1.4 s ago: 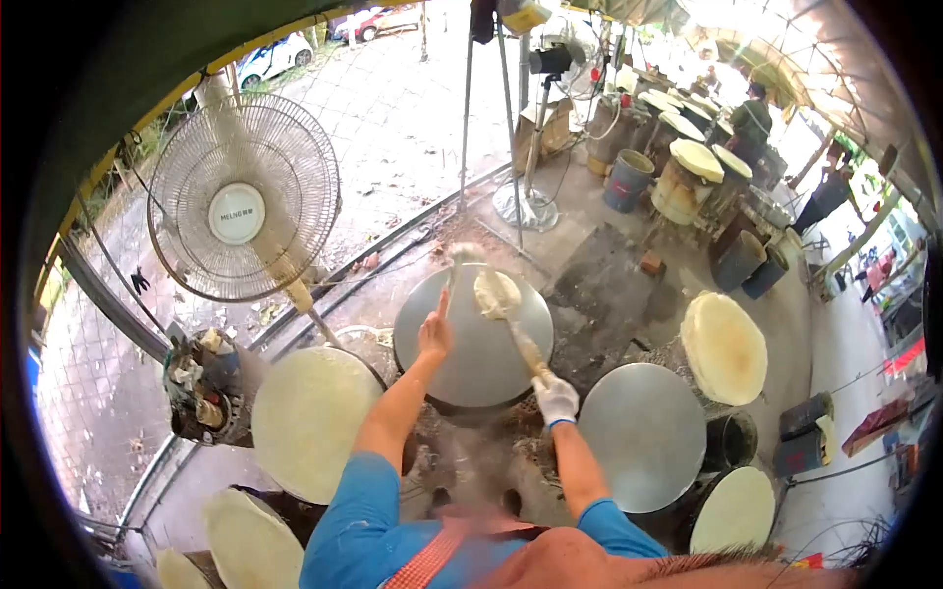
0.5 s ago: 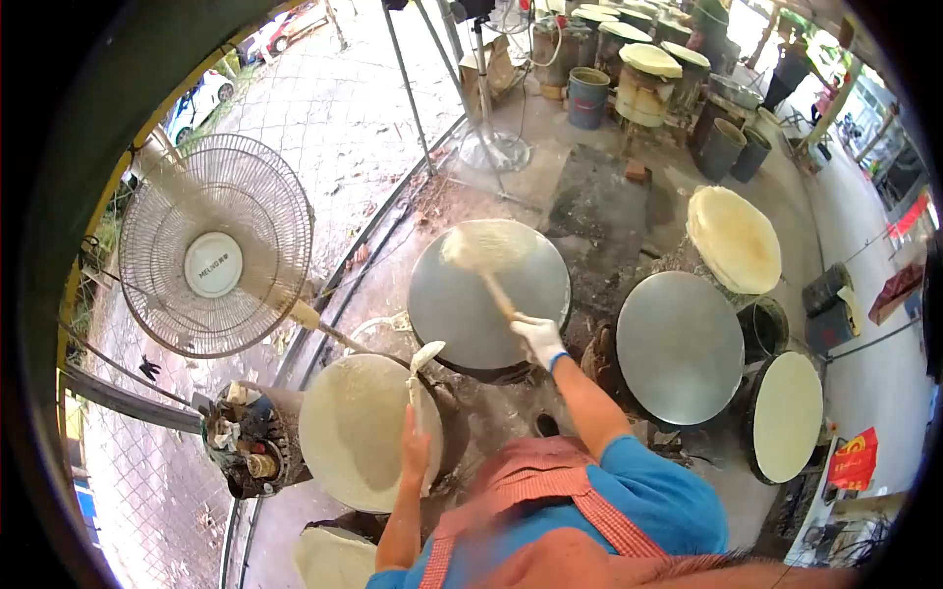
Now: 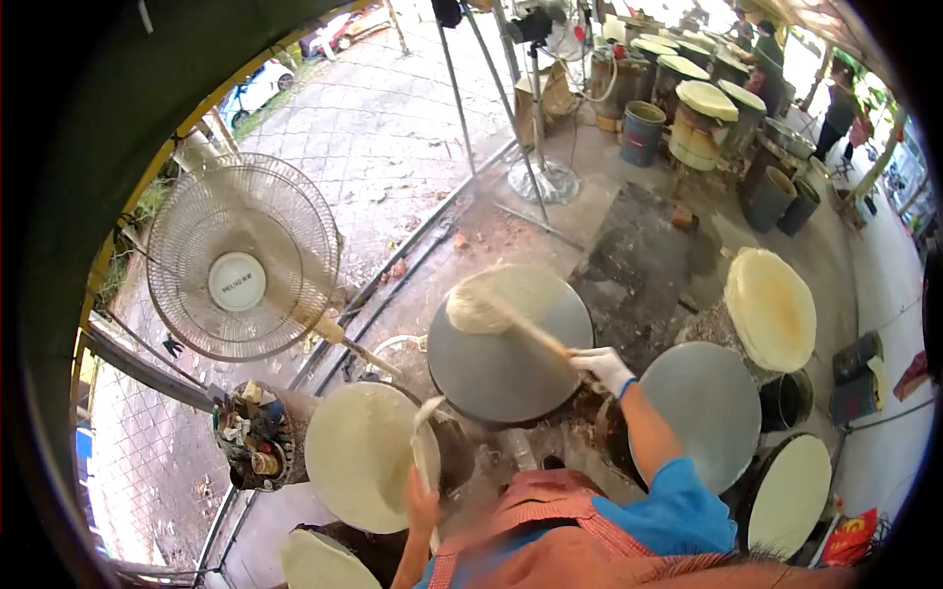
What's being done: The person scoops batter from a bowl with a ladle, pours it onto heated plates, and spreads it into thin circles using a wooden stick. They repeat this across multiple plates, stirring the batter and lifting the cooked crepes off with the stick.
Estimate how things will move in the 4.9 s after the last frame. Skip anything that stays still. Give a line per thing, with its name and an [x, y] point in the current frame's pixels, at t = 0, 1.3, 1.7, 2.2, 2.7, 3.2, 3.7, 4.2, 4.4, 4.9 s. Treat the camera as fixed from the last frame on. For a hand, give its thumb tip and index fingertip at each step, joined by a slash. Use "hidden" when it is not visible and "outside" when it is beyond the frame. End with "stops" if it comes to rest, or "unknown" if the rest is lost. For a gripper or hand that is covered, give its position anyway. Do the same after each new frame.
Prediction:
metal ladle with pale handle: [418, 446] [429, 511] [433, 529] [408, 538] [389, 558] [393, 550] [419, 528] [421, 531] [404, 540] [410, 509]
long flat wooden stick: [530, 330] [498, 308] [506, 338] [594, 411] [547, 432] [519, 429] [569, 407] [514, 368] [557, 379] [549, 355]
left hand: [433, 493]/[419, 470] [460, 543]/[438, 529] [464, 559]/[442, 547] [426, 572]/[408, 548] outside/[391, 567] outside/[408, 569] [425, 566]/[430, 544] [429, 566]/[426, 546] [416, 566]/[415, 549] [413, 525]/[410, 536]
right hand: [571, 356]/[566, 351] [541, 322]/[536, 323] [570, 332]/[561, 332] [646, 465]/[641, 456] [556, 486]/[564, 472] [540, 459]/[547, 448] [582, 446]/[585, 434] [558, 407]/[561, 396] [566, 421]/[565, 413] [579, 385]/[579, 372]

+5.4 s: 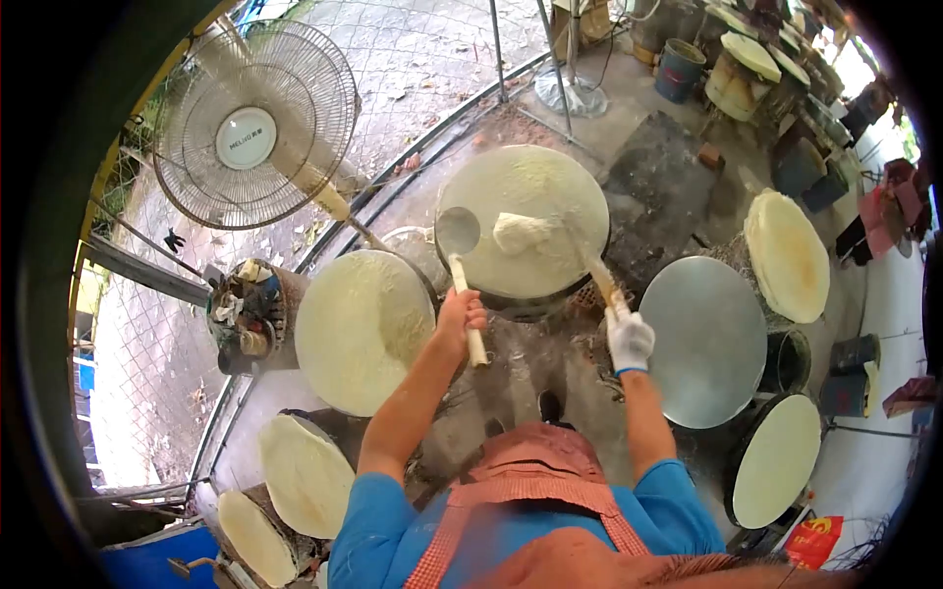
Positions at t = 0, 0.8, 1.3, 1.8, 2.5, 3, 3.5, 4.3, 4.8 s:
metal ladle with pale handle: [461, 280] [431, 398] [454, 506] outside outside outside outside outside outside
long flat wooden stick: [594, 267] [473, 319] [513, 343] [364, 477] [367, 536] [244, 585] [164, 527] [245, 566] outside
large round cooked crepe: [306, 476] [306, 476] [306, 476] [306, 476] [302, 488] [249, 532] [234, 564] [255, 541] [255, 541]
left hand: [476, 289]/[468, 291] [430, 415]/[443, 404] [465, 530]/[463, 509] outside outside outside outside outside outside
right hand: [603, 314]/[609, 299] [544, 376]/[549, 350] [576, 375]/[576, 356] [402, 473]/[397, 460] [336, 478]/[326, 479] [211, 545]/[204, 538] [200, 525]/[202, 522] [265, 551]/[261, 542] outside

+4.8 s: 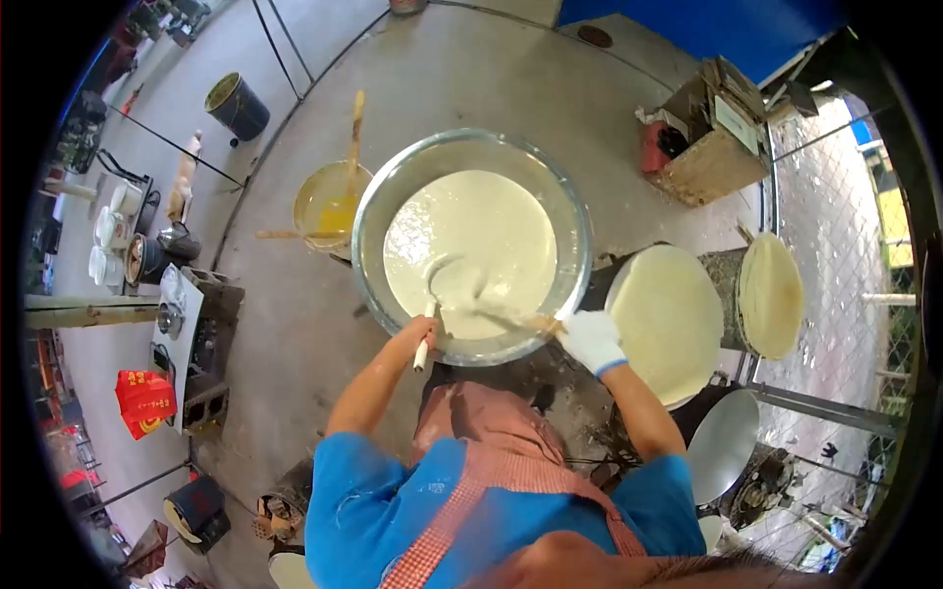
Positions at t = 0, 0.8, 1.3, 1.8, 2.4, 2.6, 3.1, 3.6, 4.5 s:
metal ladle with pale handle: [432, 308] [66, 226] [402, 297] [628, 432] [743, 479] [732, 445] [781, 437] [692, 419] [671, 419]
long flat wooden stick: [516, 318] [668, 220] [534, 343] [636, 462] [718, 539] [713, 512] [723, 490] [729, 481] [741, 465]
left hand: [438, 318]/[438, 320] [211, 467]/[216, 282] [390, 344]/[402, 318] [601, 434]/[609, 452] [732, 488]/[733, 479] [722, 446]/[736, 440] [753, 446]/[774, 432] [667, 429]/[686, 411] [646, 439]/[660, 415]
right hand: [568, 328]/[577, 327] [661, 377]/[685, 352] [564, 445]/[573, 428] [614, 517]/[612, 506] [672, 571]/[680, 568] [682, 537]/[688, 533] [702, 501]/[704, 495] [705, 504]/[709, 497] [716, 507]/[716, 497]

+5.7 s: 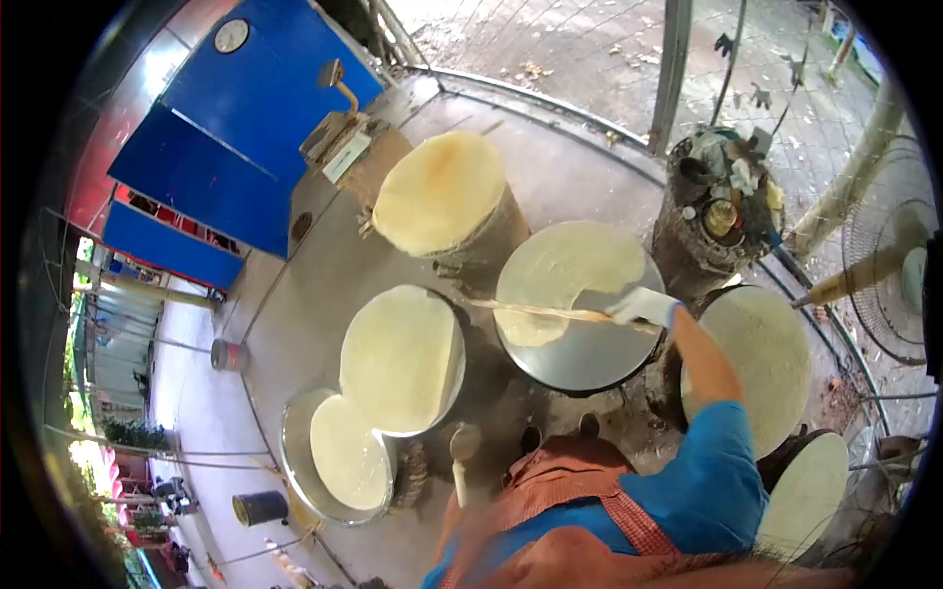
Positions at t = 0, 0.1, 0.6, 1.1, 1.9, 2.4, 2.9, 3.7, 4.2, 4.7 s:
metal ladle with pale handle: [460, 471] [461, 478] [447, 487] [419, 499] [427, 501] [457, 486] [466, 482] [449, 453] [505, 373] [477, 443]
long flat wooden stick: [542, 311] [573, 337] [617, 373] [560, 399] [602, 390] [634, 352] [661, 308] [637, 332] [660, 361] [549, 413]
left hand: [472, 506]/[465, 490] [474, 509]/[466, 491] [452, 518]/[445, 496] [420, 530]/[419, 505] [422, 534]/[426, 513] [447, 521]/[454, 501] [466, 514]/[471, 492] [445, 476]/[437, 488] [514, 387]/[507, 384] [479, 458]/[482, 450]
right hand: [626, 321]/[617, 316] [649, 340]/[641, 337] [703, 397]/[701, 394] [574, 456]/[584, 447] [604, 433]/[613, 424] [629, 394]/[634, 387] [654, 344]/[655, 333] [646, 371]/[651, 357] [654, 416]/[666, 404] [587, 475]/[600, 463]

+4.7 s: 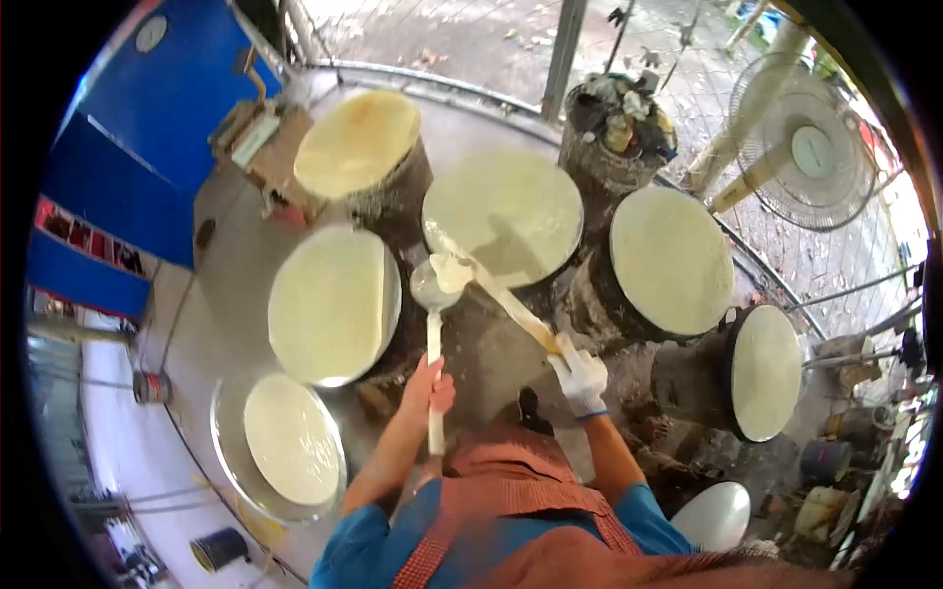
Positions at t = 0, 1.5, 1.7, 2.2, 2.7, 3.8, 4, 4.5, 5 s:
metal ladle with pale handle: [435, 342] [217, 503] [139, 515] [188, 461] [546, 508] [757, 522] [707, 479] [694, 470] [673, 458]
long flat wooden stick: [501, 296] [270, 471] [179, 446] [275, 449] [556, 562] [702, 579] outside [713, 564] [706, 571]
left hand: [440, 357]/[441, 350] [219, 506]/[221, 500] [146, 527]/[143, 510] [201, 482]/[203, 477] [535, 503]/[531, 514] [734, 520]/[758, 517] [679, 471]/[704, 469] [660, 466]/[683, 458] [641, 462]/[664, 450]
right hand: [555, 355]/[565, 333] [307, 493]/[310, 479] [231, 476]/[225, 459] [341, 510]/[359, 499] outside [672, 585]/[673, 581] outside [674, 581]/[674, 576] outside

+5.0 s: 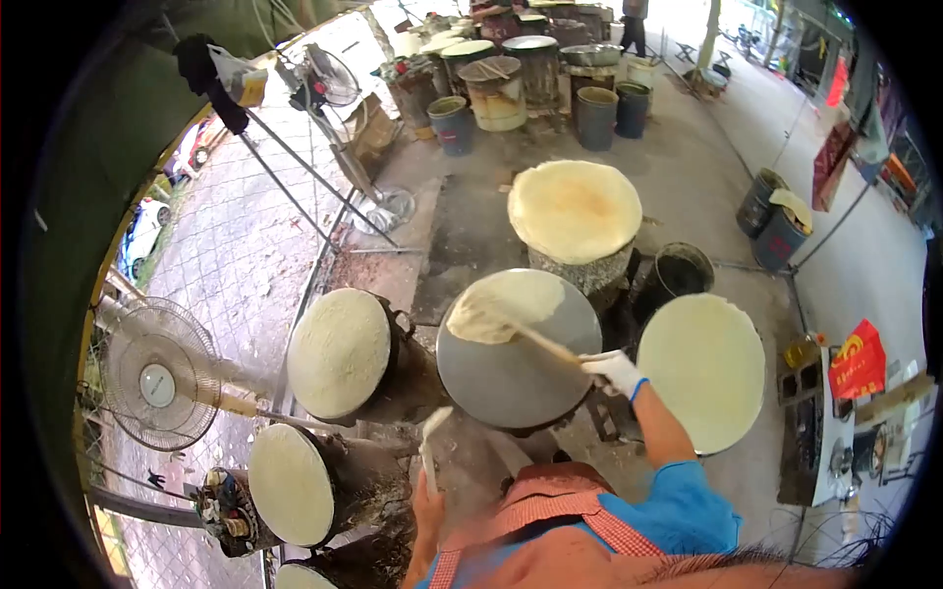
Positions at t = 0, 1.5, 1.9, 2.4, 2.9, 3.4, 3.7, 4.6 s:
metal ladle with pale handle: [427, 454] [449, 535] [440, 548] [415, 554] [410, 567] [416, 550] [425, 542] [435, 540]
long flat wooden stick: [533, 336] [511, 372] [506, 383] [480, 431] [530, 448] [572, 393] [578, 407] [584, 357]
left hand: [439, 490]/[421, 469] [472, 555]/[456, 546] [466, 566]/[446, 554] [429, 574]/[413, 555] outside/[416, 573] [431, 580]/[426, 566] [434, 571]/[435, 559] [442, 564]/[444, 569]
right hand: [580, 363]/[575, 359] [579, 353]/[570, 355] [584, 363]/[573, 361] [534, 484]/[536, 471] [552, 482]/[558, 471] [588, 441]/[592, 432] [592, 445]/[594, 433] [593, 405]/[590, 394]

